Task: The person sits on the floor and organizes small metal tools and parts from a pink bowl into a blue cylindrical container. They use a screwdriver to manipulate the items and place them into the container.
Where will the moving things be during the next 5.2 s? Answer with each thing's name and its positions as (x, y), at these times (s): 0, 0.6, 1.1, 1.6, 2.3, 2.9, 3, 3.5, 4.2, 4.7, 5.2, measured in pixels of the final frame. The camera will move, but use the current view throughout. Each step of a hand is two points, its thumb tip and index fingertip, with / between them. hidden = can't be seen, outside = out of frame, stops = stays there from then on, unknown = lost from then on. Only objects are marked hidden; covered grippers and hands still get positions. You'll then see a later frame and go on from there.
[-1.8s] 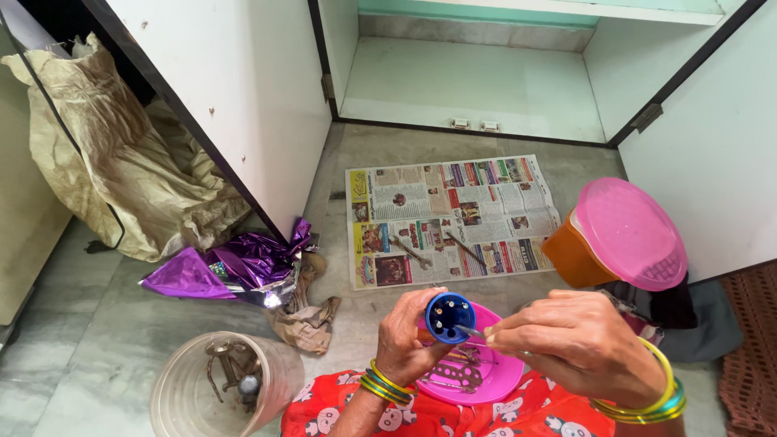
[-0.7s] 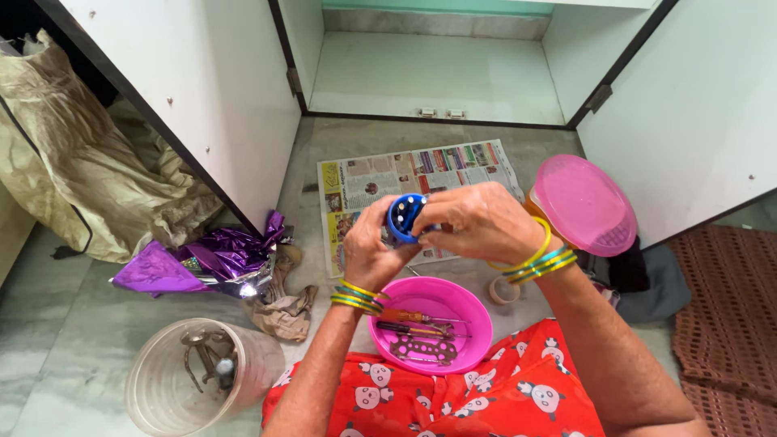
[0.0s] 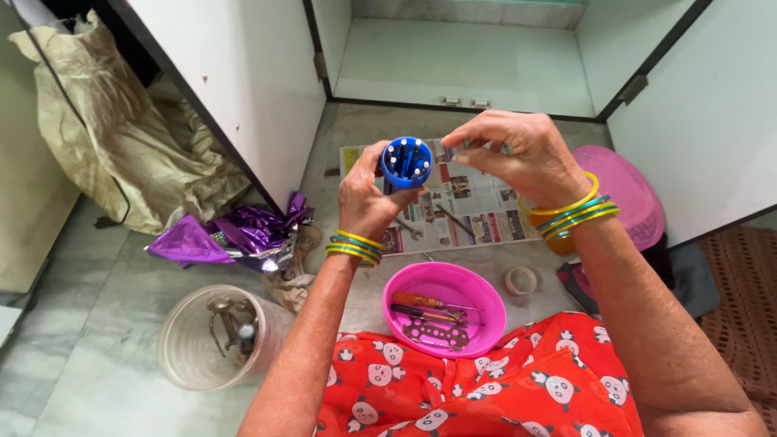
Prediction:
blue cylindrical bit container: (407, 163) (412, 178) (395, 162) (373, 142) (368, 145) (389, 163) (388, 165) (380, 170) (374, 170) (375, 171) (401, 186)
dark slim spanner: (455, 220) (455, 220) (455, 220) (455, 220) (455, 220) (452, 216) (452, 217) (452, 215) (434, 198) (439, 206) (453, 230)
left hand: (426, 188)/(397, 146) (428, 201)/(401, 162) (411, 184)/(385, 145) (391, 161)/(365, 129) (382, 161)/(361, 132) (404, 179)/(385, 151) (403, 180)/(383, 153) (396, 187)/(372, 157) (391, 188)/(365, 158) (392, 188)/(365, 159) (415, 203)/(391, 171)
right hand: (459, 157)/(449, 142) (448, 205)/(438, 196) (446, 222)/(437, 214) (406, 237)/(398, 220) (380, 234)/(381, 211) (456, 226)/(458, 223) (455, 229)/(458, 226) (456, 214)/(451, 211) (439, 199)/(427, 190) (437, 207)/(430, 200) (450, 229)/(447, 225)

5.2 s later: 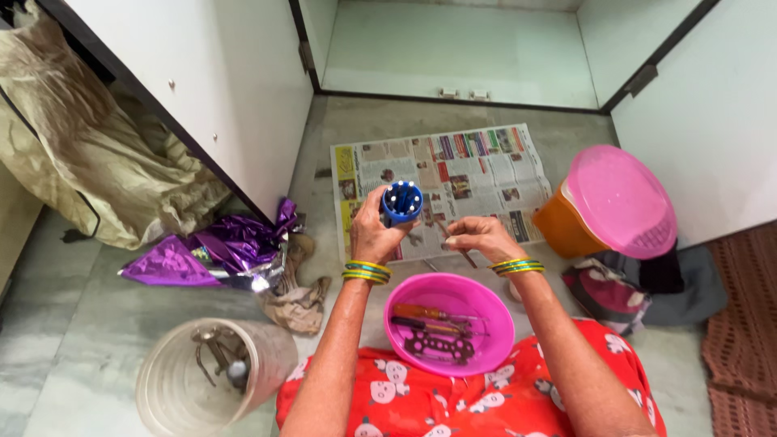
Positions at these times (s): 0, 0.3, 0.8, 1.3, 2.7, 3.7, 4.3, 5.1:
blue cylindrical bit container: (402, 203) (426, 212) (441, 233) (441, 233) (439, 242) (428, 251) (425, 243) (423, 243)
dark slim spanner: (456, 244) (452, 258) (444, 282) (436, 304) stops
left hand: (417, 221)/(391, 187) (442, 233)/(416, 198) (456, 254)/(429, 217) (457, 256)/(431, 217) (452, 262)/(428, 227) (442, 268)/(417, 234) (438, 264)/(415, 230) (437, 262)/(412, 228)
right hand: (453, 243)/(449, 237) (447, 293)/(447, 284) (455, 304)/(447, 293) (440, 315)/(440, 315) (445, 314)/(438, 283) (443, 320)/(442, 307) (454, 319)/(446, 319) (448, 318)/(448, 307)

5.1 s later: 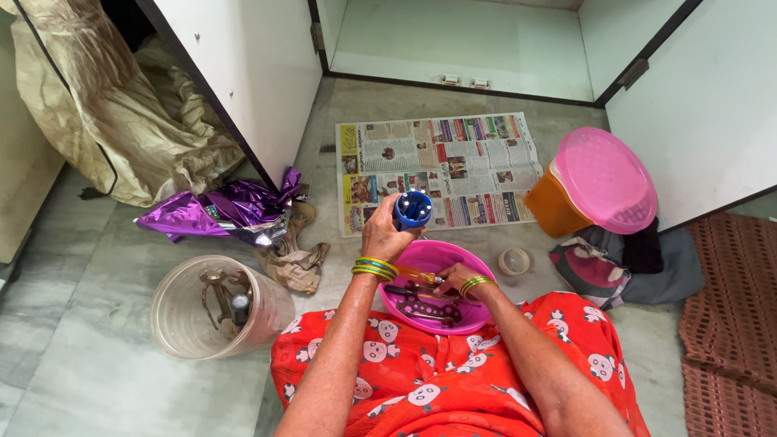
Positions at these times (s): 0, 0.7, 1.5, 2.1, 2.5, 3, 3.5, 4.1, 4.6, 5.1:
blue cylindrical bit container: (413, 210) (413, 211) (416, 213) (418, 216) (414, 209) (400, 176) (398, 151) (384, 157) (379, 170) (373, 199)
left hand: (425, 229)/(404, 196) (425, 230)/(403, 198) (428, 231)/(408, 200) (430, 235)/(409, 202) (427, 225)/(403, 194) (411, 199)/(390, 157) (403, 172)/(387, 135) (393, 174)/(375, 142) (386, 185)/(371, 158) (379, 207)/(362, 182)
right hand: (436, 293)/(436, 284) (439, 292)/(432, 289) (434, 300)/(426, 280) (433, 294)/(432, 280) (427, 248)/(424, 225) (403, 205)/(408, 171) (404, 179)/(408, 146) (399, 195)/(398, 192) (394, 199)/(392, 187) (382, 217)/(379, 202)

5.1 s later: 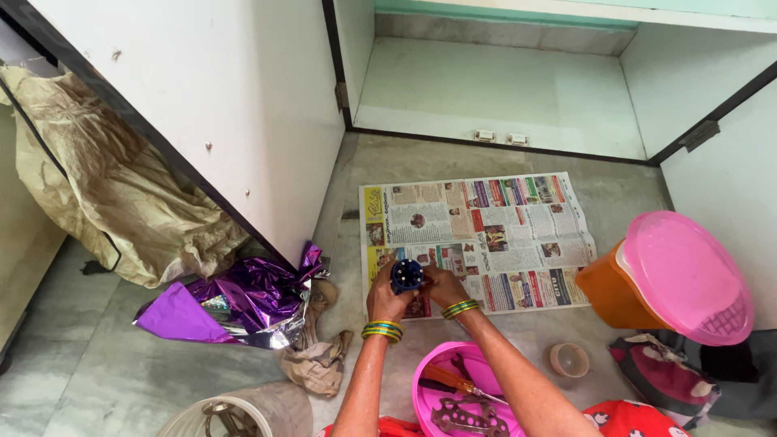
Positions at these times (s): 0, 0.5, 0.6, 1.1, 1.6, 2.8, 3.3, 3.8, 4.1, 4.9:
thin silver metal rod: (463, 328) (463, 328) (463, 328) (463, 328) hidden (430, 278) (409, 273) (402, 276) hidden hidden
left hand: (416, 292)/(396, 261) (408, 297)/(394, 268) (410, 299)/(393, 269) (408, 303)/(390, 270) (406, 306)/(384, 269) (413, 300)/(415, 288) (391, 284)/(391, 273) (378, 286)/(387, 273) (382, 292)/(390, 276) (384, 298)/(391, 274)
right hand: (416, 293)/(413, 275) (416, 291)/(407, 278) (417, 292)/(409, 277) (437, 299)/(433, 294) (476, 328)/(478, 323) (440, 271)/(433, 265) (427, 258)/(423, 249) (410, 274)/(408, 268) (406, 278)/(404, 272) (418, 276)/(411, 270)

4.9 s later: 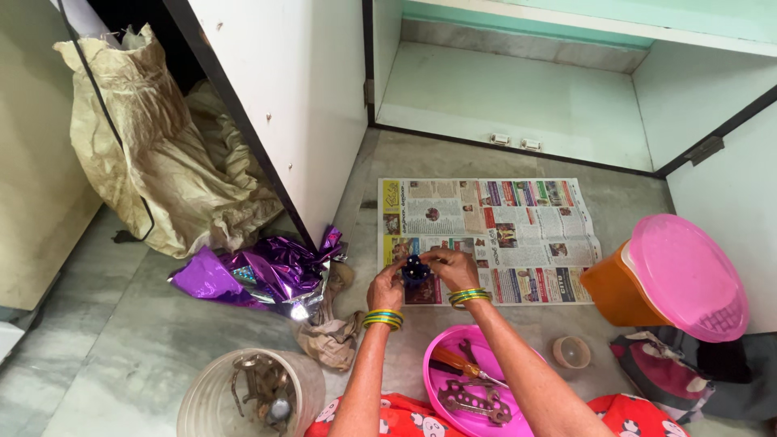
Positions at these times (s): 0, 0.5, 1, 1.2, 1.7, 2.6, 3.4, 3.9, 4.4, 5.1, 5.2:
thin silver metal rod: hidden hidden hidden hidden hidden hidden (440, 248) (462, 258) (472, 283) (489, 302) (488, 304)
left hand: (396, 282)/(404, 259) (411, 291)/(404, 255) (403, 287)/(397, 261) (395, 284)/(405, 256) (395, 281)/(404, 261) (398, 281)/(407, 258) (419, 269)/(419, 252) (437, 275)/(441, 269) (440, 286)/(440, 274) (448, 306)/(448, 296) (453, 325)/(449, 319)
right hand: (430, 263)/(424, 257) (438, 272)/(432, 258) (437, 275)/(428, 265) (432, 274)/(423, 264) (434, 271)/(429, 261) (415, 268)/(419, 265) (451, 236)/(449, 230) (491, 236)/(481, 235) (499, 281)/(494, 275) (501, 303)/(496, 294) (501, 305)/(497, 293)

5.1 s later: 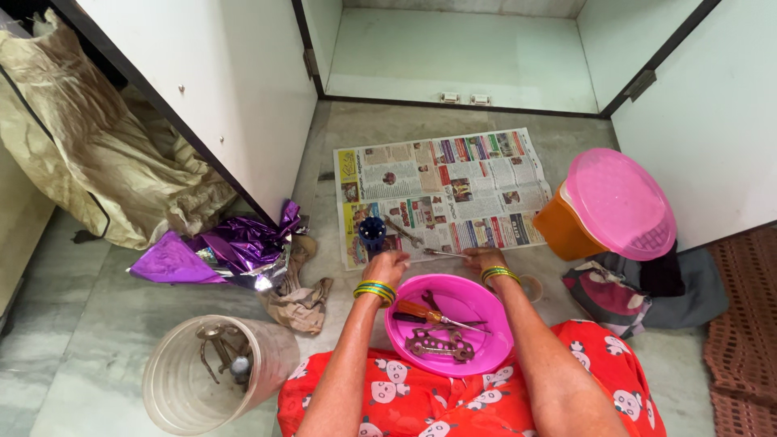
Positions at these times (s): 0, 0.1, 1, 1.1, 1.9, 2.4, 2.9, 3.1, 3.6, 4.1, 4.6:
pink plastic bowl: (449, 325) (448, 326) (444, 296) (448, 296) (456, 309) (446, 321) stops
flat multi-hole spanner: (439, 346) (439, 346) (430, 310) (428, 307) (431, 330) (428, 341) (441, 339) stops
left hand: (407, 263)/(407, 254) (414, 281)/(411, 277) (397, 261)/(404, 252) (401, 258)/(407, 250) (411, 275)/(413, 268) (405, 289)/(405, 277) (375, 264)/(368, 253) (374, 258)/(359, 237) (375, 258)/(357, 236) (384, 249)/(366, 222) (385, 252)/(368, 222)
right hand: (461, 256)/(458, 249) (462, 258)/(459, 248) (460, 310)/(446, 299) (457, 314)/(442, 299) (449, 317)/(432, 308) (443, 330)/(427, 318) (434, 271)/(432, 268) (431, 249)/(426, 245) (433, 258)/(437, 251) (425, 253)/(428, 249) (414, 245)/(420, 238)

